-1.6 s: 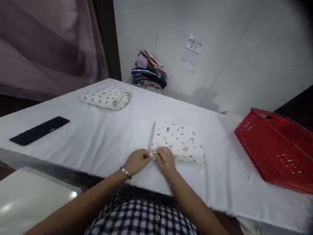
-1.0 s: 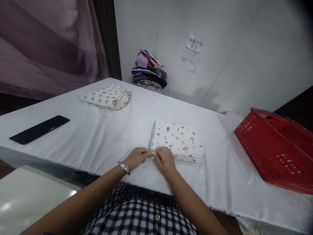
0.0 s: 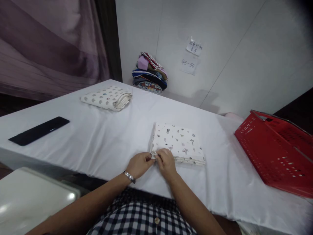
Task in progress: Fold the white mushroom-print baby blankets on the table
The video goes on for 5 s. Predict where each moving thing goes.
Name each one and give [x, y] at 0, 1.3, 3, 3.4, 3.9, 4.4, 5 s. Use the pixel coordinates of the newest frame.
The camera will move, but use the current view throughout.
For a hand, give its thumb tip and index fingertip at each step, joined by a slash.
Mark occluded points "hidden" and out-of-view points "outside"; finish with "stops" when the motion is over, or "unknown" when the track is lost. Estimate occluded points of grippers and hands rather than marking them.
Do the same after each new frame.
left hand: [154, 159]/[151, 163] [155, 151]/[148, 159] [155, 151]/[146, 160] [154, 151]/[147, 159] [155, 152]/[146, 159] [156, 152]/[150, 159] [156, 152]/[150, 149]
right hand: [157, 156]/[155, 155] [155, 159]/[153, 156] [202, 161]/[201, 156] [205, 158]/[203, 157] [203, 161]/[202, 159] [203, 161]/[201, 156] [205, 157]/[202, 157]

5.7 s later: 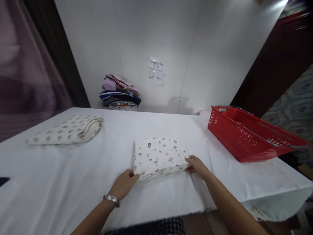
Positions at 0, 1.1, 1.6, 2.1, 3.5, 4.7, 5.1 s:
white folded baby blanket with small mixed prints: [160, 155] [154, 165] [154, 167] [150, 169] [128, 118] [131, 149] [131, 149]
left hand: [140, 173]/[135, 178] [125, 175]/[122, 173] [123, 178]/[122, 176] [122, 179]/[122, 176] [108, 137]/[119, 128] [114, 148]/[112, 154] [117, 147]/[114, 151]
right hand: [185, 158]/[186, 159] [170, 168]/[168, 158] [142, 152]/[144, 143] [140, 146]/[141, 140] [154, 125]/[150, 120] [143, 170]/[135, 164] [143, 170]/[135, 164]

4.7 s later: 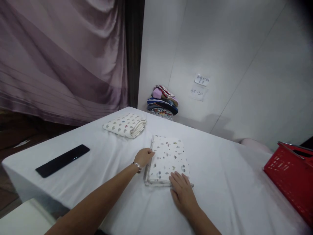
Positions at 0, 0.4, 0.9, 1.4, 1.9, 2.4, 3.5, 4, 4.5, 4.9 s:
right hand: [176, 190]/[169, 178] [176, 189]/[169, 178] [169, 167]/[168, 157] [157, 148]/[158, 143] [153, 144]/[154, 139] [154, 147]/[154, 143] [179, 175]/[179, 166] [183, 169]/[186, 156] [188, 164]/[190, 152] [184, 167]/[186, 158]

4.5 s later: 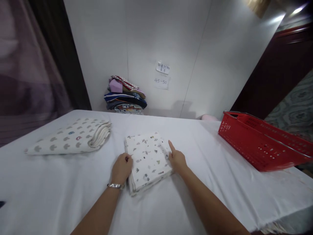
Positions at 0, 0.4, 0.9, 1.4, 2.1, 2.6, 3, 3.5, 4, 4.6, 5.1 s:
white folded baby blanket with small mixed prints: [148, 159] [148, 159] [149, 159] [149, 159] [151, 159] [150, 160] [175, 161] [172, 157] stops
left hand: [129, 159]/[130, 160] [129, 159]/[130, 161] [130, 159]/[131, 160] [128, 160]/[130, 160] [130, 156]/[126, 154] [132, 157]/[128, 155] [145, 168]/[144, 169] [145, 165]/[146, 162] [142, 162]/[142, 163] [142, 165]/[148, 157] [144, 169]/[153, 156]
right hand: [171, 154]/[170, 142] [168, 158]/[168, 149] [155, 175]/[155, 161] [132, 199]/[130, 179] [149, 195]/[139, 180] [174, 162]/[174, 151] [191, 149]/[190, 143] [184, 181]/[178, 168] [190, 182]/[179, 171] [190, 182]/[178, 171] [172, 177]/[168, 162]

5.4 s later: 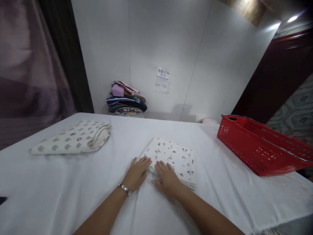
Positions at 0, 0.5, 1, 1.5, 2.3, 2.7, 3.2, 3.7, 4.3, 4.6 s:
left hand: [142, 172]/[153, 162] [142, 172]/[153, 162] [142, 171]/[152, 162] [142, 172]/[153, 162] [143, 169]/[152, 161] [139, 165]/[147, 156] [144, 183]/[150, 174] [165, 174]/[162, 163] [163, 160]/[159, 152] [161, 159]/[157, 151]
right hand: [153, 181]/[154, 163] [169, 161]/[172, 151] [178, 153]/[183, 147] [151, 143]/[155, 136] [180, 189]/[175, 172] [188, 184]/[180, 172] [203, 190]/[191, 174] [178, 182]/[178, 167] [180, 156]/[183, 148] [180, 157]/[182, 150]

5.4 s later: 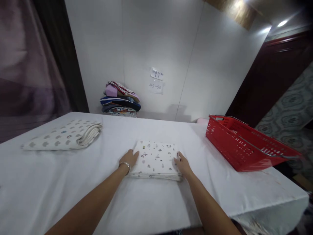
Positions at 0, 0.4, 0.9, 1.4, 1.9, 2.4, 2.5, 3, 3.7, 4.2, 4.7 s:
left hand: [138, 151]/[132, 151] [136, 151]/[130, 150] [134, 159]/[126, 156] [131, 164]/[125, 160] [129, 174]/[127, 165] stops
right hand: [176, 158]/[178, 151] [175, 164]/[176, 156] [170, 167]/[171, 158] [184, 167]/[182, 164] [182, 176]/[177, 171] [181, 174]/[176, 171] [182, 175]/[176, 172] [182, 178]/[177, 175] [183, 177]/[177, 173] [181, 177]/[176, 175] [181, 179]/[177, 179]

